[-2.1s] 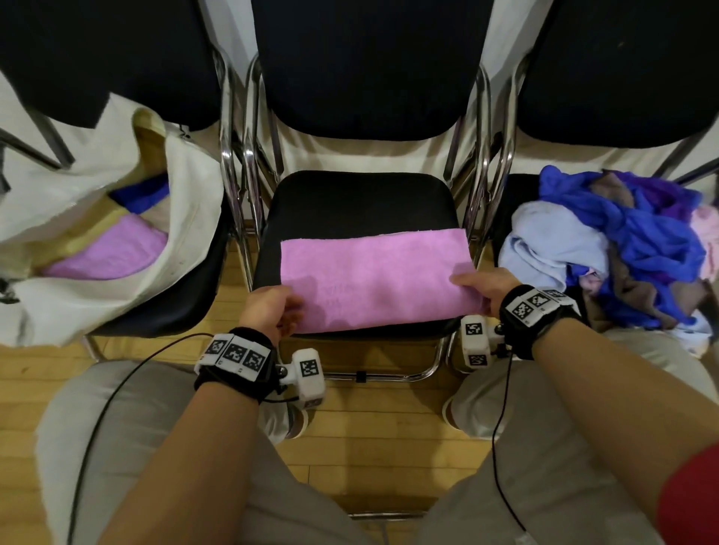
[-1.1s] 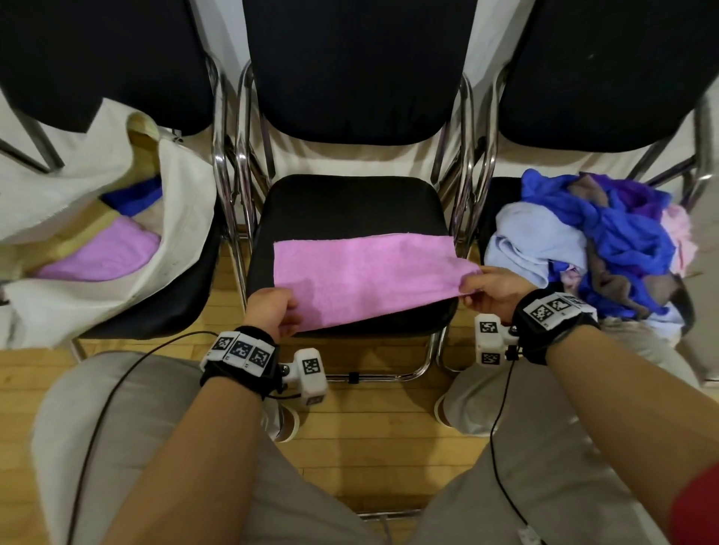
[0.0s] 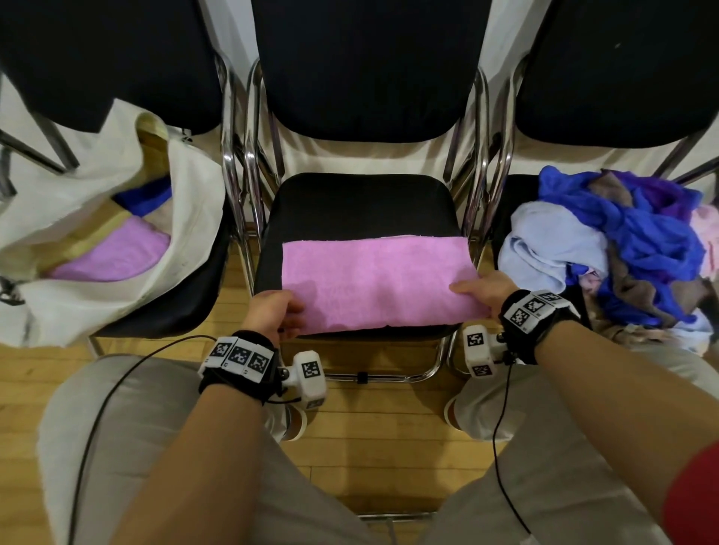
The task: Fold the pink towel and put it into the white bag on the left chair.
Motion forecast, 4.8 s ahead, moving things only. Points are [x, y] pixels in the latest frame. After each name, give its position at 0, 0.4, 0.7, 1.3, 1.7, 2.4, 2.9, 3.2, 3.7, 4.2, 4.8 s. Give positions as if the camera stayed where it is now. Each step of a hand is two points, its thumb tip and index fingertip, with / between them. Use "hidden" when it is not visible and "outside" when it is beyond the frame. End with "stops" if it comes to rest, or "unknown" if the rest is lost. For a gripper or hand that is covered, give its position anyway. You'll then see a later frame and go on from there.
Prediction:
pink towel: [380, 283] [380, 284] [378, 284] [327, 287] [329, 284] [331, 282] [333, 281] [332, 281] [352, 284] [370, 287] [357, 285]
left hand: [297, 300]/[300, 296] [297, 300]/[300, 298] [297, 299]/[301, 298] [293, 279]/[297, 278] [295, 284]/[300, 276] [291, 297]/[294, 264] [301, 295]/[320, 285] [320, 312]/[331, 295] [337, 313]/[338, 304] [339, 284]/[338, 282] [324, 269]/[314, 269]
right hand: [449, 290]/[468, 284] [461, 278]/[468, 274] [465, 256]/[463, 264] [305, 286]/[300, 287] [306, 275]/[291, 276] [363, 286]/[346, 282] [353, 335]/[342, 317] [367, 327]/[341, 315] [388, 299]/[379, 305] [407, 268]/[404, 259] [395, 255]/[410, 254]

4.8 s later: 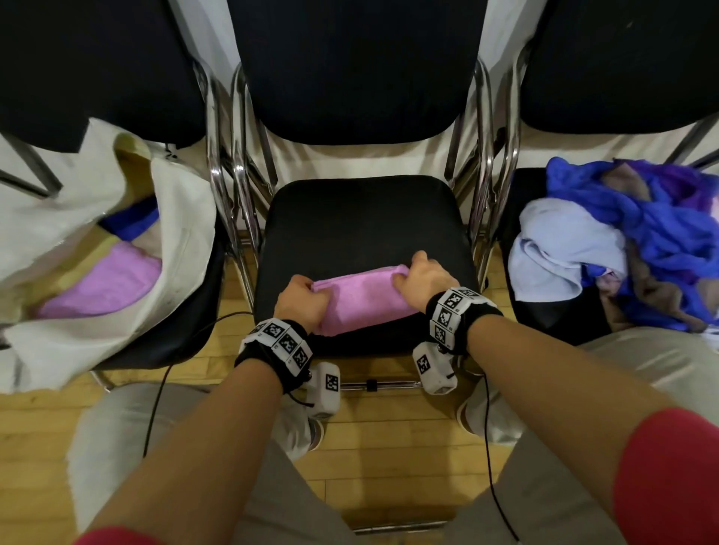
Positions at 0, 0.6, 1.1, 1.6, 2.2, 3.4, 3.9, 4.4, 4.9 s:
pink towel: [362, 300] [367, 315] [329, 306] [178, 269] [90, 248] [76, 232] [124, 216] [118, 198] [122, 199]
white bag: [103, 258] [103, 258] [103, 258] [103, 258] [103, 258] [101, 251] [77, 252] [60, 251] [41, 248]
left hand: [326, 286]/[316, 286] [332, 320]/[329, 319] [307, 320]/[295, 263] [202, 249]/[204, 218] [94, 216]/[130, 221] outside outside outside outside
right hand: [400, 266]/[415, 263] [386, 281]/[397, 282] [321, 271]/[322, 234] [156, 200]/[158, 159] [101, 245]/[76, 198] [72, 223]/[62, 205] [137, 199]/[164, 191] [128, 190]/[149, 176] [130, 200]/[154, 180]

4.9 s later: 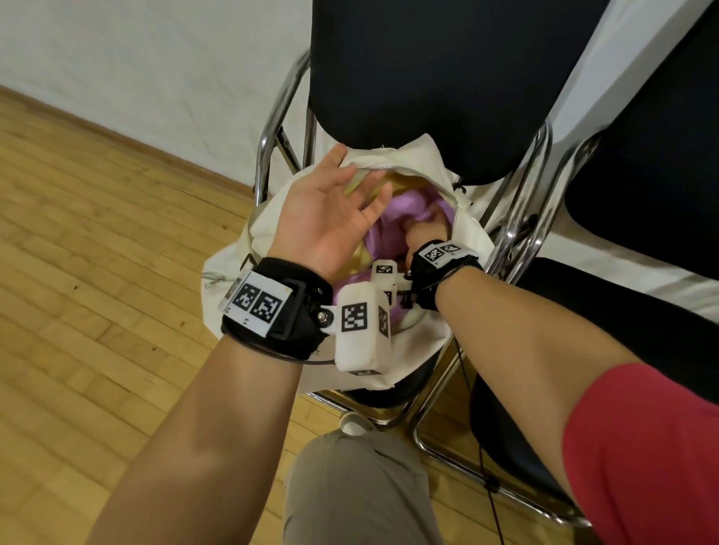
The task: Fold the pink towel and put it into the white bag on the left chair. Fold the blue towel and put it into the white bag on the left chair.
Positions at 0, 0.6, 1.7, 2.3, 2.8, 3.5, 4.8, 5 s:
pink towel: [400, 222] [421, 220] [417, 221] [406, 243] [416, 237] [380, 217] stops
white bag: [348, 261] [341, 254] [356, 240] stops
left hand: [361, 173]/[355, 145] [401, 247]/[432, 214] [393, 226]/[397, 223] [397, 228]/[402, 223] [400, 224]/[401, 224] [435, 243]/[447, 231] outside outside
right hand: [402, 224]/[422, 208] [427, 219]/[427, 212] [458, 175]/[455, 170] [416, 232]/[417, 238] [435, 219]/[435, 206] [444, 237]/[431, 232] outside outside

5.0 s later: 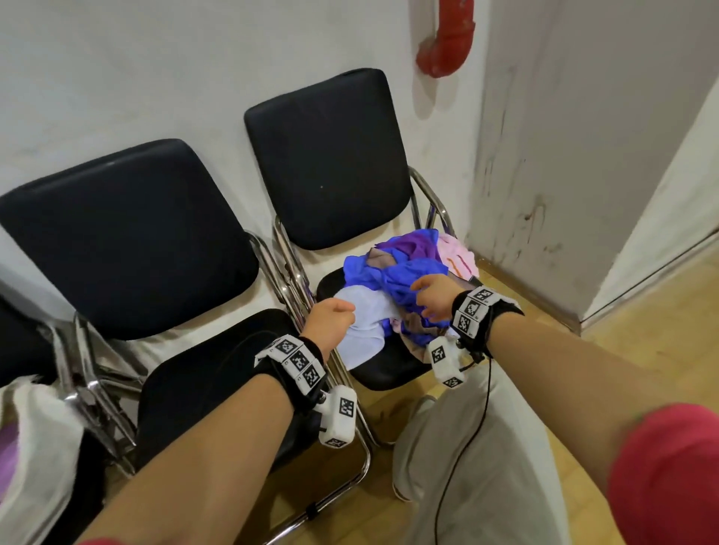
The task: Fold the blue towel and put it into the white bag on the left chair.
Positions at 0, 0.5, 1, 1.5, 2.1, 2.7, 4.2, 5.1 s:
blue towel: [395, 276] [402, 274] [384, 271] [345, 250] [215, 321] [94, 375] [128, 360] [183, 421]
left hand: [348, 317]/[357, 308] [343, 320]/[350, 312] [336, 312]/[344, 304] [310, 260]/[304, 243] [201, 289]/[195, 296] [43, 379]/[24, 390] [6, 345]/[7, 345] [121, 478]/[119, 477]
right hand: [420, 300]/[409, 290] [411, 308]/[401, 304] [412, 265]/[399, 262] [343, 200]/[331, 194] [212, 232]/[194, 230] [145, 274]/[132, 275] [185, 262]/[182, 263] [275, 378]/[271, 376]

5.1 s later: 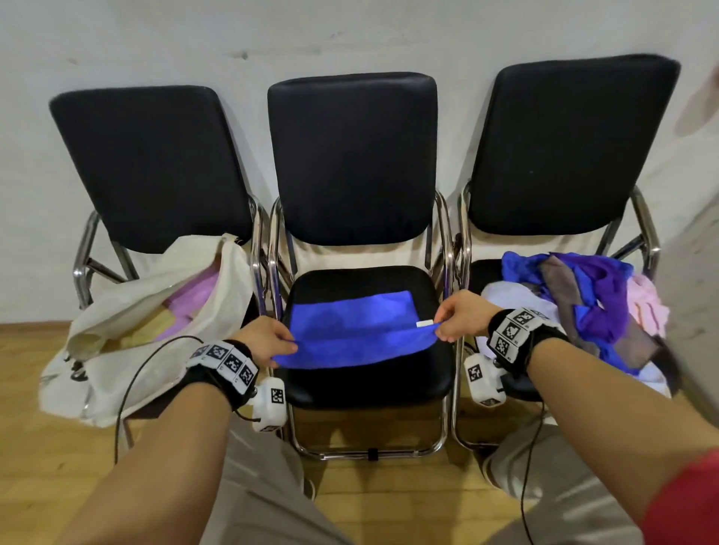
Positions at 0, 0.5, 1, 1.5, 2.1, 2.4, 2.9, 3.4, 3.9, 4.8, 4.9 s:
blue towel: [355, 330] [355, 349] [357, 343] [356, 341] [353, 338] [357, 339] [356, 335] [351, 332] [351, 332] [372, 343] [375, 346]
left hand: [294, 349]/[291, 347] [298, 361]/[298, 360] [303, 329]/[302, 334] [302, 315]/[300, 317] [301, 313]/[301, 317] [301, 310]/[298, 315] [298, 314]/[291, 309] [324, 350]/[329, 349] [301, 358]/[301, 347] [309, 358]/[312, 356] [311, 359]/[314, 359]
right hand: [441, 335]/[438, 331] [434, 350]/[433, 343] [419, 309]/[419, 310] [409, 296]/[408, 297] [403, 292]/[407, 292] [405, 296]/[405, 296] [408, 298]/[413, 287] [378, 342]/[370, 336] [421, 338]/[416, 336] [432, 342]/[437, 333] [435, 347]/[441, 337]

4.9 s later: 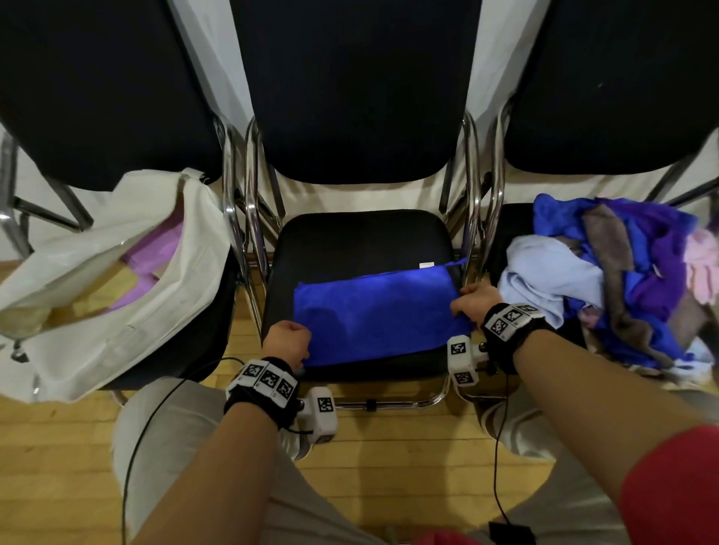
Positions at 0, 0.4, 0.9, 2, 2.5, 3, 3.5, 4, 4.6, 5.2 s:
blue towel: [380, 315] [373, 317] [333, 318] [334, 318] [331, 318] [332, 318] [331, 312] [350, 324] stops
left hand: [304, 330]/[307, 330] [308, 322]/[311, 320] [313, 312]/[312, 304] [309, 330]/[308, 300] [299, 338]/[302, 302] [297, 335]/[307, 314] [341, 365]/[337, 333] [355, 348]/[352, 350] [326, 328]/[321, 325] [320, 323]/[306, 311]
right hand: [449, 314]/[456, 301] [436, 301]/[441, 295] [346, 299]/[342, 276] [358, 330]/[351, 320] [359, 338]/[350, 335] [363, 365]/[349, 347] [360, 348]/[351, 343] [385, 363]/[376, 340] [381, 312]/[384, 310] [380, 310]/[390, 304]

